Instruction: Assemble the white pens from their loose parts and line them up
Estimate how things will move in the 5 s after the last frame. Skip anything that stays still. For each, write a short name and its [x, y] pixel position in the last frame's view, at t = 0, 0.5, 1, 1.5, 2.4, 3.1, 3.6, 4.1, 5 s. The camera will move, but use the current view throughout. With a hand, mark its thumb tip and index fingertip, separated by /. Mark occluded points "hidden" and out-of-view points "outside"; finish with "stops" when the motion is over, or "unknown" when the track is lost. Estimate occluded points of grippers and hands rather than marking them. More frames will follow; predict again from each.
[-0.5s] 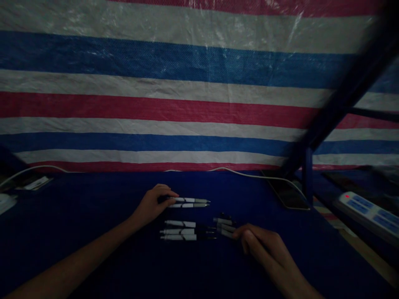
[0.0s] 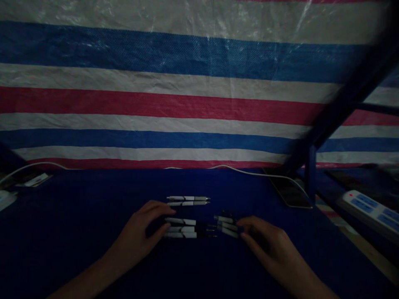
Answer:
white pen barrel: [183, 235] [185, 236] [185, 238] [184, 239] [193, 264] stops
grey pen grip: [229, 233] [228, 230] [229, 229] [229, 240] [220, 258] [220, 260] [222, 259] [221, 262] [219, 263]
left hand: [167, 220]/[176, 211] [164, 241]/[173, 236] [163, 244]/[176, 240] [153, 249]/[172, 240] [173, 266]/[176, 268] [172, 265]/[174, 266] unknown
right hand: [244, 232]/[238, 231] [238, 241]/[233, 240] [241, 235]/[234, 235] [243, 242]/[236, 248] [235, 270]/[223, 253] [239, 264]/[229, 267] [231, 260]/[226, 265] unknown

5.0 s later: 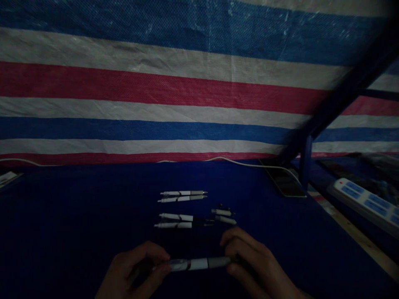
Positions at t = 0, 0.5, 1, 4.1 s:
right hand: [233, 260]/[225, 262] [235, 272]/[228, 280] [239, 235]/[231, 245] [231, 240]/[244, 281]

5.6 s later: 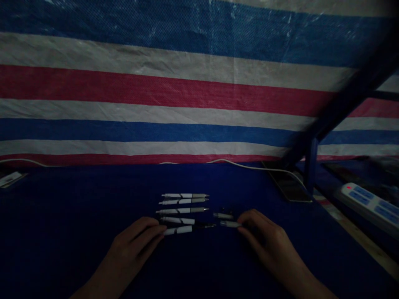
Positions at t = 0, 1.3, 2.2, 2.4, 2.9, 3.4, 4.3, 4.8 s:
white pen barrel: [178, 230] [191, 259] [191, 264] [190, 262] [191, 261] [191, 265] [183, 253] [186, 256]
grey pen grip: [230, 224] [222, 256] [222, 261] [220, 260] [220, 258] [220, 261] [212, 246] [214, 250]
small metal pen tip: [231, 211] [231, 211] [231, 211] [231, 211] [231, 211] [231, 211] [235, 228] [229, 248]
left hand: [159, 234]/[169, 233] [173, 258]/[174, 267] [170, 266]/[171, 268] [172, 264]/[172, 268] [172, 263]/[172, 268] [170, 268]/[171, 274] [166, 258]/[166, 260] [168, 264]/[167, 266]
right hand: [242, 226]/[238, 227] [235, 259]/[227, 250] [231, 264]/[223, 262] [235, 259]/[230, 267] [229, 265]/[220, 255] [231, 264]/[221, 262] [239, 226]/[237, 229] [231, 247]/[227, 247]

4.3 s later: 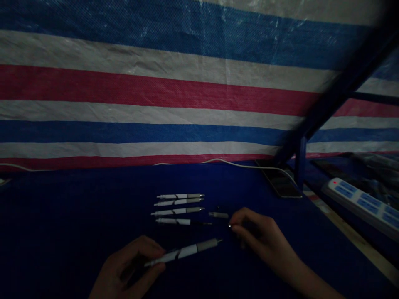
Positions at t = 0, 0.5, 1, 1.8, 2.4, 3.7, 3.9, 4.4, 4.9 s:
white pen barrel: [179, 253] [182, 257] [181, 256] [186, 260] [174, 206] stops
white pen barrel: [175, 221] [175, 221] [175, 221] [175, 221] [175, 221] [174, 231] [174, 230] [181, 236] [187, 247]
grey pen grip: [207, 245] [210, 249] [209, 247] [213, 256] [193, 204] stops
grey pen grip: [221, 215] [221, 215] [221, 215] [221, 215] [221, 215] [227, 221] [228, 223] [223, 229] [217, 243]
small metal pen tip: [230, 226] [224, 246] [223, 243] [210, 218] [203, 204] stops
right hand: [234, 224]/[232, 227] [225, 245]/[222, 245] [224, 249]/[221, 246] [222, 252]/[231, 277] [232, 217]/[227, 225] [237, 222]/[232, 223] [237, 222]/[233, 223] [233, 231]/[228, 230] [227, 244]/[222, 243]

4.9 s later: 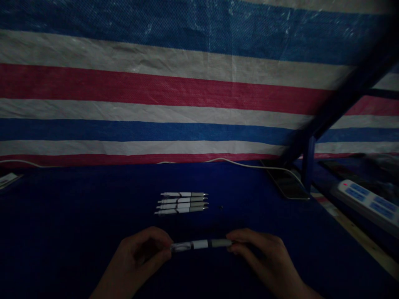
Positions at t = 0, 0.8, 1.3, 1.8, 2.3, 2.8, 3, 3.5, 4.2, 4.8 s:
white pen barrel: [190, 246] [194, 253] [192, 251] [191, 249] [192, 255] [183, 239] [181, 236] [179, 234] [187, 247] [188, 248]
grey pen grip: [221, 243] [222, 253] [222, 251] [218, 248] [219, 255] [209, 238] [207, 234] [205, 231] [215, 244] [216, 243]
small metal pen tip: [222, 207] [222, 207] [222, 207] [222, 207] [222, 207] [222, 207] [223, 211] [228, 227] [228, 242] [229, 240]
left hand: [171, 250]/[170, 251] [170, 257]/[172, 257] [169, 255]/[170, 255] [168, 254]/[169, 254] [168, 259]/[169, 263] [162, 240]/[161, 243] [161, 238]/[159, 241] [157, 236]/[156, 241] [164, 251]/[162, 259] [165, 256]/[164, 263]
right hand: [231, 245]/[226, 243] [233, 246]/[232, 267] [230, 249]/[225, 247] [231, 247]/[228, 257] [227, 254]/[226, 266] [231, 213]/[222, 206] [226, 208]/[218, 203] [231, 227]/[227, 227] [230, 238]/[231, 251] [228, 238]/[228, 251]

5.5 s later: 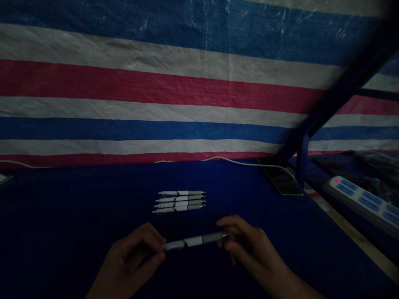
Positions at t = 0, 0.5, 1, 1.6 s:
grey pen grip: [212, 238] [215, 245] [219, 241] [216, 242]
left hand: [162, 251]/[161, 259] [162, 256]/[161, 266] [163, 258]/[170, 252] [164, 260]/[173, 263]
right hand: [224, 239]/[222, 246] [224, 235]/[235, 268] [227, 229]/[239, 265] [223, 231]/[231, 257]

